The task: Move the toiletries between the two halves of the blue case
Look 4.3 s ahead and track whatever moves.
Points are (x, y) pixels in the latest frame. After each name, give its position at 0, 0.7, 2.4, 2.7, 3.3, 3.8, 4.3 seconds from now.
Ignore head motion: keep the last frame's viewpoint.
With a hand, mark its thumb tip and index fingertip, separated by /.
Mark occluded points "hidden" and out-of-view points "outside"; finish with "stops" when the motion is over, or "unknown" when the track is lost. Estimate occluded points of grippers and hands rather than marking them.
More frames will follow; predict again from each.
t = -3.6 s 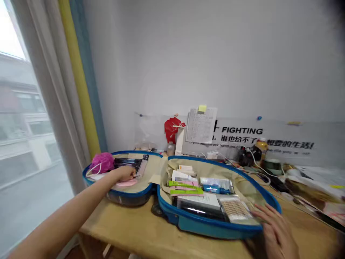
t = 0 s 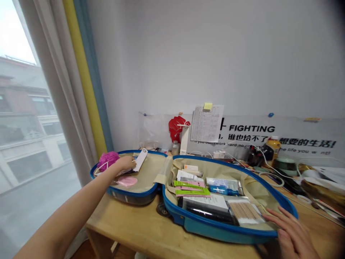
round pink puff in wrapper: (127, 181) (127, 181) (131, 166) (164, 151) (201, 205) (197, 204) (197, 204)
white plastic pouch: (118, 175) (118, 175) (118, 175) (118, 175) (118, 175) (122, 174) (120, 161)
left hand: (137, 164)/(135, 162) (133, 160)/(130, 161) (132, 157)/(130, 163) (157, 157)/(158, 159) (208, 213)/(199, 217) (127, 180)/(131, 167) (116, 155)/(119, 156)

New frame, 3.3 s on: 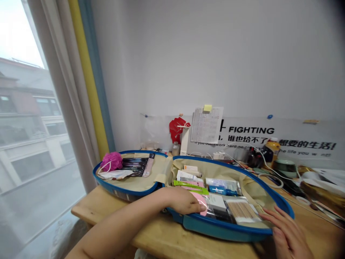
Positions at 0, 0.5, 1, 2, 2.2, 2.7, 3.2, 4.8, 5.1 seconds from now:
dark toothbrush multipack: (136, 165) (136, 165) (136, 165) (136, 165) (136, 165) (136, 165) (136, 165) (136, 162) (140, 146)
white plastic pouch: (115, 174) (123, 173) (121, 161) (213, 186) stops
magenta bath loofah: (112, 161) (112, 161) (112, 161) (112, 161) (112, 161) (112, 162) (145, 144) (235, 183) (235, 183)
left hand: (205, 211)/(197, 215) (128, 179)/(132, 167) (118, 155)/(120, 156) (200, 191)/(215, 186) (191, 185)/(203, 178) (116, 167)/(111, 157) (139, 146)/(138, 143) (137, 169)/(137, 164) (129, 150)/(131, 146)

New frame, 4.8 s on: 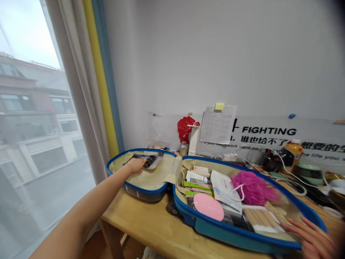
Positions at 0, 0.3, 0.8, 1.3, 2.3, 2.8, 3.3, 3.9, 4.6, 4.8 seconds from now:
dark toothbrush multipack: (146, 160) (150, 145) (168, 136) (221, 181) (212, 190) stops
left hand: (146, 168)/(146, 162) (139, 149)/(140, 145) (155, 140)/(153, 140) (209, 180)/(228, 177) (151, 160)/(154, 156) (134, 172)/(133, 169) unknown
right hand: (294, 237)/(281, 228) (297, 239)/(282, 228) (297, 239)/(282, 227) (301, 241)/(284, 229) unknown

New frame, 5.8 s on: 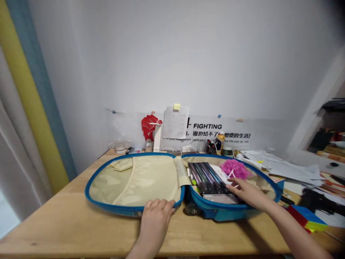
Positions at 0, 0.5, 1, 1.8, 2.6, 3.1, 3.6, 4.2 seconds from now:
dark toothbrush multipack: (208, 181) (208, 178) (202, 154) (134, 169) stops
white plastic pouch: (222, 174) (222, 174) (222, 174) (222, 174) (223, 175) (223, 175) (184, 181) (118, 190)
blue hard-shell case: (190, 186) (197, 185) stops
left hand: (169, 207)/(174, 203) (128, 206)/(133, 196) (120, 205)/(125, 192) (117, 205)/(124, 194) (117, 205)/(124, 194) (117, 205)/(123, 194) (117, 204)/(123, 191) (117, 205)/(123, 190)
right hand: (226, 183)/(227, 181) (213, 174)/(219, 179) (209, 142)/(211, 144) (137, 165)/(139, 161) (175, 153)/(178, 152) (211, 170)/(213, 170) unknown

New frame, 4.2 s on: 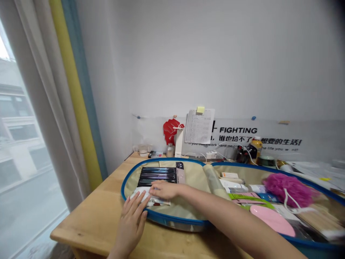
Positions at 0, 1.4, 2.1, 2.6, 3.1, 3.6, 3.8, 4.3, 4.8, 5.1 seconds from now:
round pink puff in wrapper: (272, 220) hidden (182, 200) stops
white plastic pouch: (147, 196) (153, 193) stops
magenta bath loofah: (288, 190) (288, 190) (288, 190) (283, 189) (268, 164) (146, 166) (136, 177) stops

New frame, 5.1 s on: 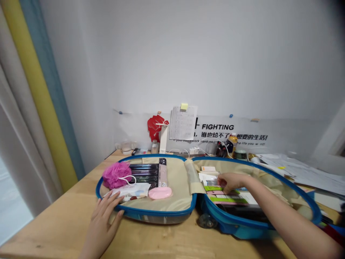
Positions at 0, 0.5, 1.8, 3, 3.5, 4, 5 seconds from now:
green and pink sachet: (217, 189) (224, 199) (153, 197) (155, 189) stops
green and pink sachet: (228, 200) (228, 200) hidden (225, 199) (212, 173) (160, 188) (162, 189)
right hand: (226, 196)/(221, 187) (218, 188)/(224, 186) (153, 202)/(150, 198) (232, 205)/(229, 203) (215, 175)/(210, 175) (163, 191)/(155, 191) (226, 194)/(219, 189)

